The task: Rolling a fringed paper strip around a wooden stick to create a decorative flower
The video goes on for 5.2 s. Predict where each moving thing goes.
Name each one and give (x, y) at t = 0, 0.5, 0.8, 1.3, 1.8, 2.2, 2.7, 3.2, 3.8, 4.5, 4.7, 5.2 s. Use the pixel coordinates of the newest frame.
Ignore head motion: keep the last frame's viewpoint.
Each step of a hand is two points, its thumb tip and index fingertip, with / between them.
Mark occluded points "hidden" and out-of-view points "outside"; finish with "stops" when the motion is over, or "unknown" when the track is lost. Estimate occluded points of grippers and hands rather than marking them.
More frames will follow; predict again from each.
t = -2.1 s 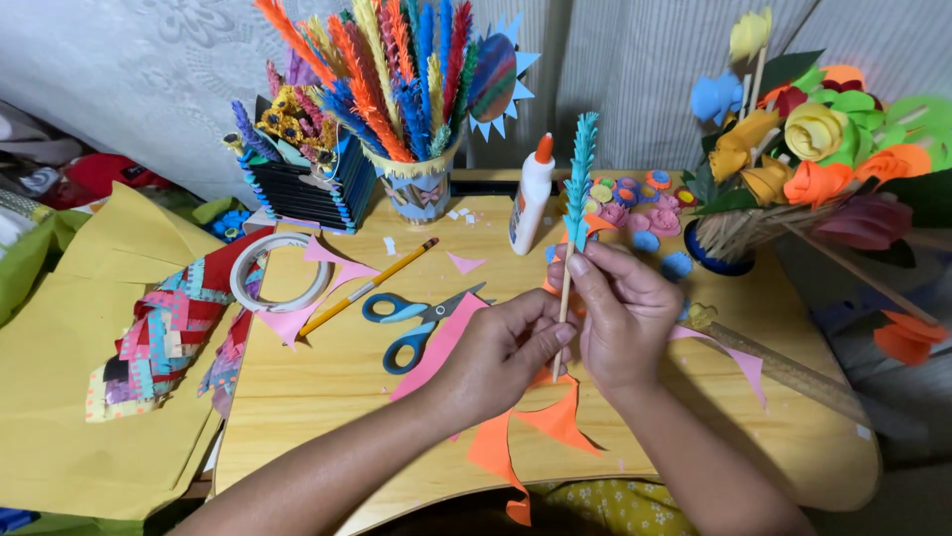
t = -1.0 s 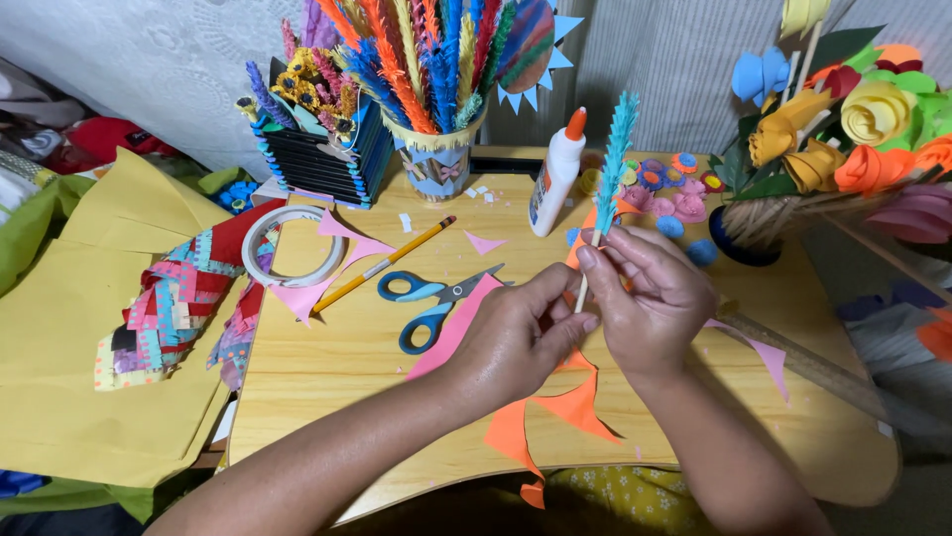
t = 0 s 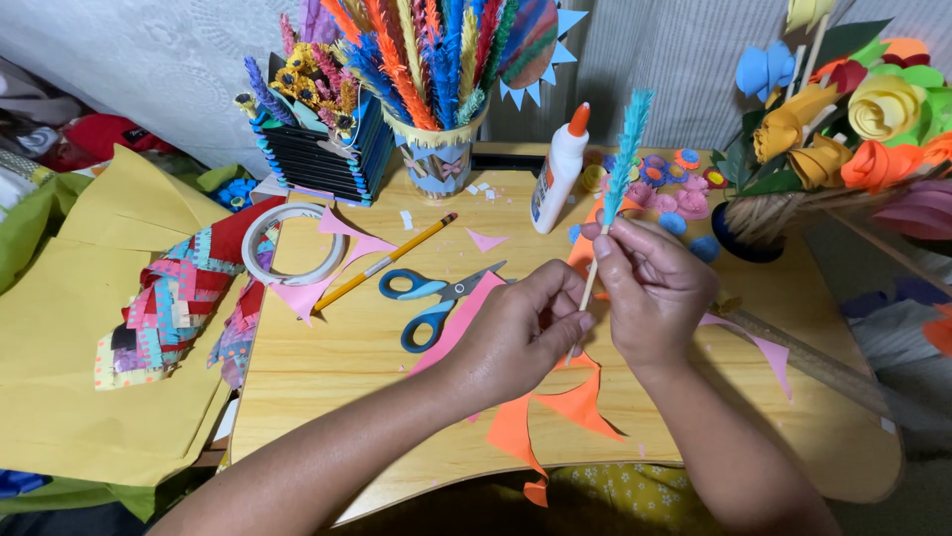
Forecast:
left hand: (586, 323)/(582, 314) (575, 319)/(573, 305) (574, 310)/(569, 298) (565, 312)/(561, 296) (580, 315)/(579, 309) (579, 317)/(578, 311) (577, 317)/(575, 309) (579, 317)/(579, 310) (575, 313)/(570, 306) (580, 316)/(580, 313) stops
right hand: (594, 240)/(603, 220) (590, 241)/(591, 216) (627, 217)/(611, 221) (633, 218)/(613, 211) (625, 218)/(603, 210) (619, 226)/(600, 221) (617, 227)/(600, 224) (624, 230)/(594, 215) (609, 227)/(588, 220) stops

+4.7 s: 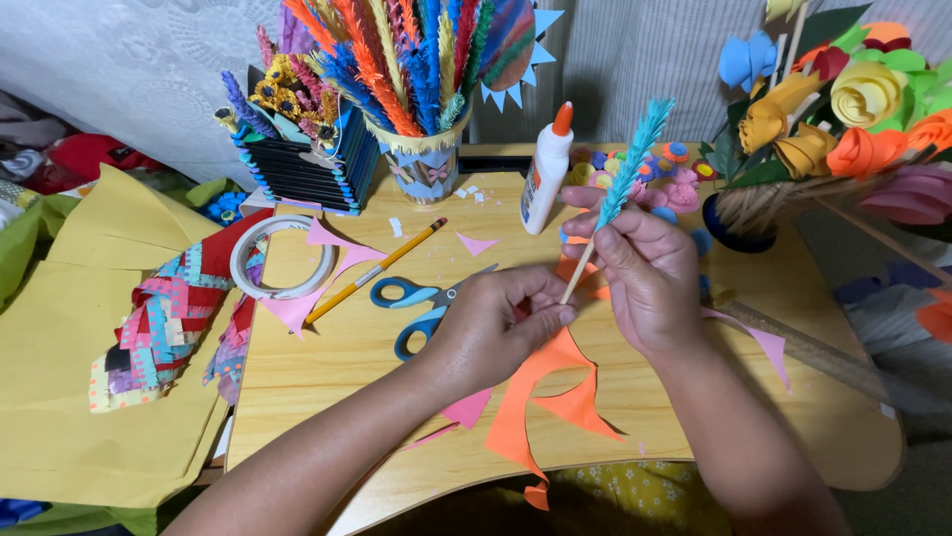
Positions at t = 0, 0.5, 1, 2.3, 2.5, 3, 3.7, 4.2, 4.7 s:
right hand: (599, 225)/(579, 228) (600, 225)/(578, 229) (604, 224)/(582, 223) (601, 226)/(579, 230) (604, 228)/(583, 238) (604, 225)/(569, 211) (600, 226)/(573, 222) stops

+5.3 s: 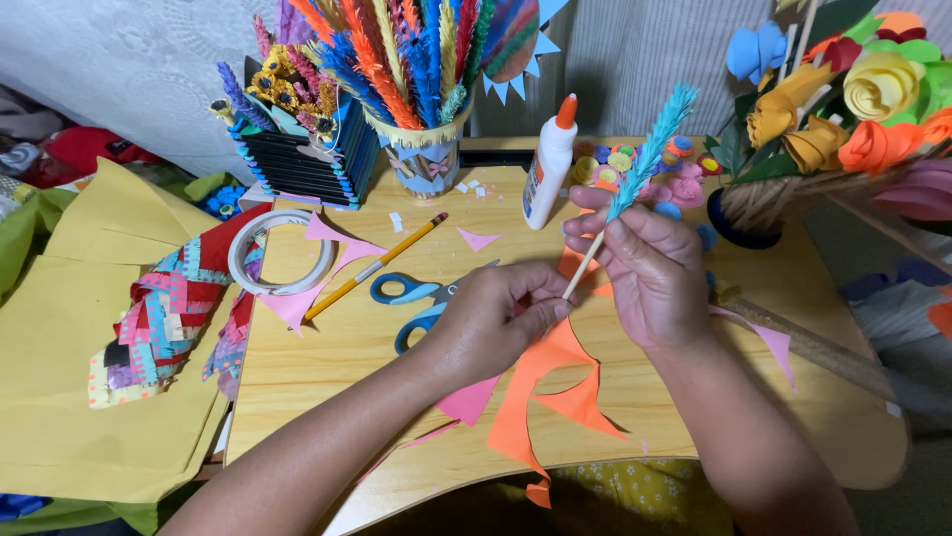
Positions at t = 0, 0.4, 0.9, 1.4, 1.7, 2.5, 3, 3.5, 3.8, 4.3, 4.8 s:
teal fringed paper flower on wooden stick: (616, 211) (616, 213) (603, 206) (601, 207) (605, 208) (606, 221) (608, 224) (600, 224) (598, 222) (612, 219) (611, 218)
right hand: (612, 224)/(587, 227) (611, 225)/(587, 226) (611, 220)/(575, 192) (616, 218)/(586, 207) (612, 220)/(582, 209) (611, 225)/(584, 220) (604, 230)/(587, 228) (599, 225)/(576, 222) (597, 224)/(574, 221) (611, 222)/(588, 230) (612, 223)/(586, 222)

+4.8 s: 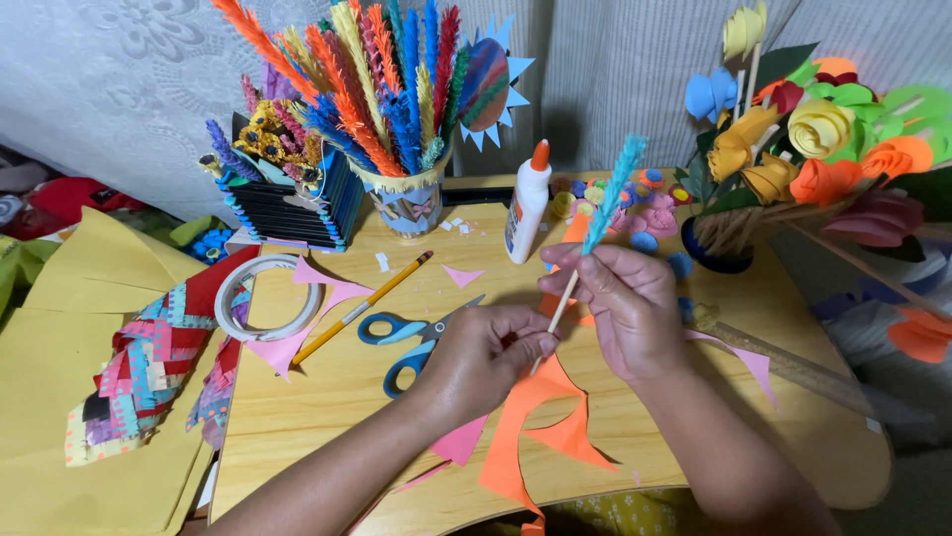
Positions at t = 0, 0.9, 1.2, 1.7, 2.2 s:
teal fringed paper flower on wooden stick: (585, 255) (560, 248) (572, 250) stops
left hand: (551, 345)/(557, 344) (544, 333)/(568, 340) (547, 338)/(559, 340) (545, 344)/(550, 339) (547, 336)/(538, 337)
right hand: (586, 259)/(562, 258) (584, 249)/(572, 240) (575, 257)/(565, 244) (581, 252)/(565, 252) (578, 264)/(567, 255)

